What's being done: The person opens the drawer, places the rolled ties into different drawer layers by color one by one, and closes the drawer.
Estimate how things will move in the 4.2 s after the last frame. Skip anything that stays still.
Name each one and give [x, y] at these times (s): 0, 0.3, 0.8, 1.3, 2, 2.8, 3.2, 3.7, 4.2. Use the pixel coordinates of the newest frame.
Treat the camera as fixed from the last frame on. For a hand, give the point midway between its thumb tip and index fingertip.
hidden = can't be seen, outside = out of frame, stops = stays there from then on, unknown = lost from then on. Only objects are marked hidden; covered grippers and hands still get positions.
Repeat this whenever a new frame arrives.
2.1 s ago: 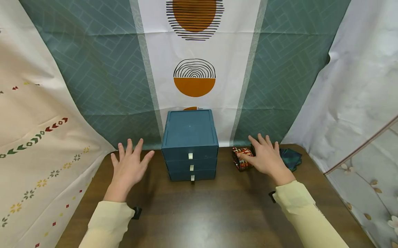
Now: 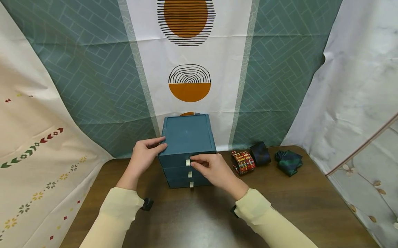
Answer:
teal plastic drawer with white tab: [188, 160] [188, 160] [188, 160] [187, 159] [187, 161] [187, 165] [187, 167] [187, 169] [187, 176]
right hand: [188, 163] [186, 164] [185, 164] [184, 163] [184, 166] [185, 169] [185, 171] [184, 175] [184, 184]

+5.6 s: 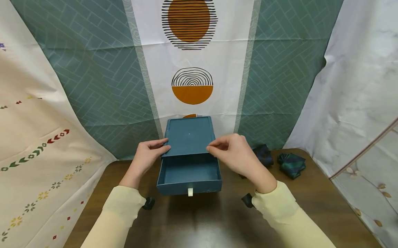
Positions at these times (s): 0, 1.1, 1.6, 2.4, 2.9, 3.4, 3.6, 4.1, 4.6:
rolled red and yellow plaid tie: hidden [243, 164] [243, 165] [241, 166] [239, 168] [238, 169] [238, 168] [234, 153] [233, 138]
right hand: [205, 150] [246, 157] [247, 159] [244, 161] [244, 163] [239, 166] [239, 165] [236, 147] [238, 131]

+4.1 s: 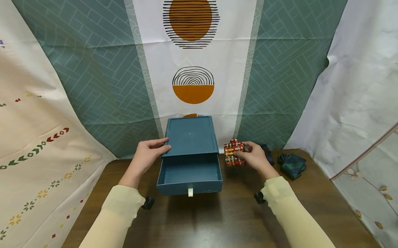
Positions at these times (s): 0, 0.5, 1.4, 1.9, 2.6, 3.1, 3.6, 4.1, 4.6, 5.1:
rolled red and yellow plaid tie: [235, 153] [234, 138] [231, 137] [220, 134] [192, 164] [191, 167] [189, 169] stops
right hand: [237, 147] [238, 131] [233, 129] [223, 127] [190, 157] [188, 164] [188, 169] [186, 169] [190, 169] [190, 169]

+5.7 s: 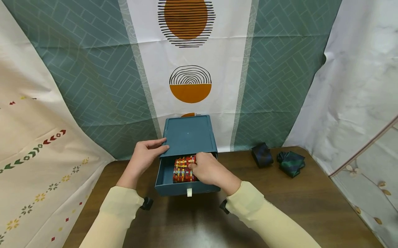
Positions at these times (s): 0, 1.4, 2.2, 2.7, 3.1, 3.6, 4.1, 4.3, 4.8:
teal plastic drawer with white tab: [188, 186] [188, 186] [187, 186] [187, 186] [187, 185] [187, 184] [188, 182] [188, 180] [188, 176]
right hand: [189, 170] [189, 171] [188, 193] [183, 196] [184, 194] [185, 193] [186, 190] [186, 188] [186, 183]

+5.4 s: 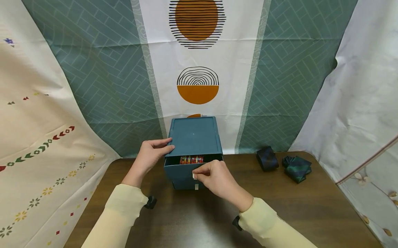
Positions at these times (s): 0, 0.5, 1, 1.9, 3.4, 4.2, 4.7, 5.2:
teal plastic drawer with white tab: [193, 170] [194, 166] [194, 164] hidden [194, 162] stops
right hand: [191, 176] [191, 171] [191, 168] unknown

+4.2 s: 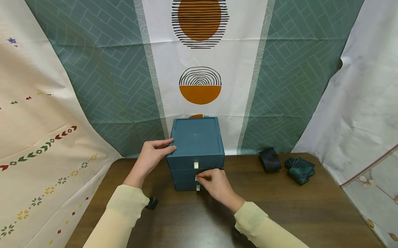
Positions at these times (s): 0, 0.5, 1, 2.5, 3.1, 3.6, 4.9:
teal plastic drawer with white tab: [196, 175] [196, 175] [196, 177] [196, 180] [196, 183] [196, 184] [196, 188]
right hand: [194, 179] [193, 179] [193, 180] [193, 185] [194, 188] [193, 190] [193, 198]

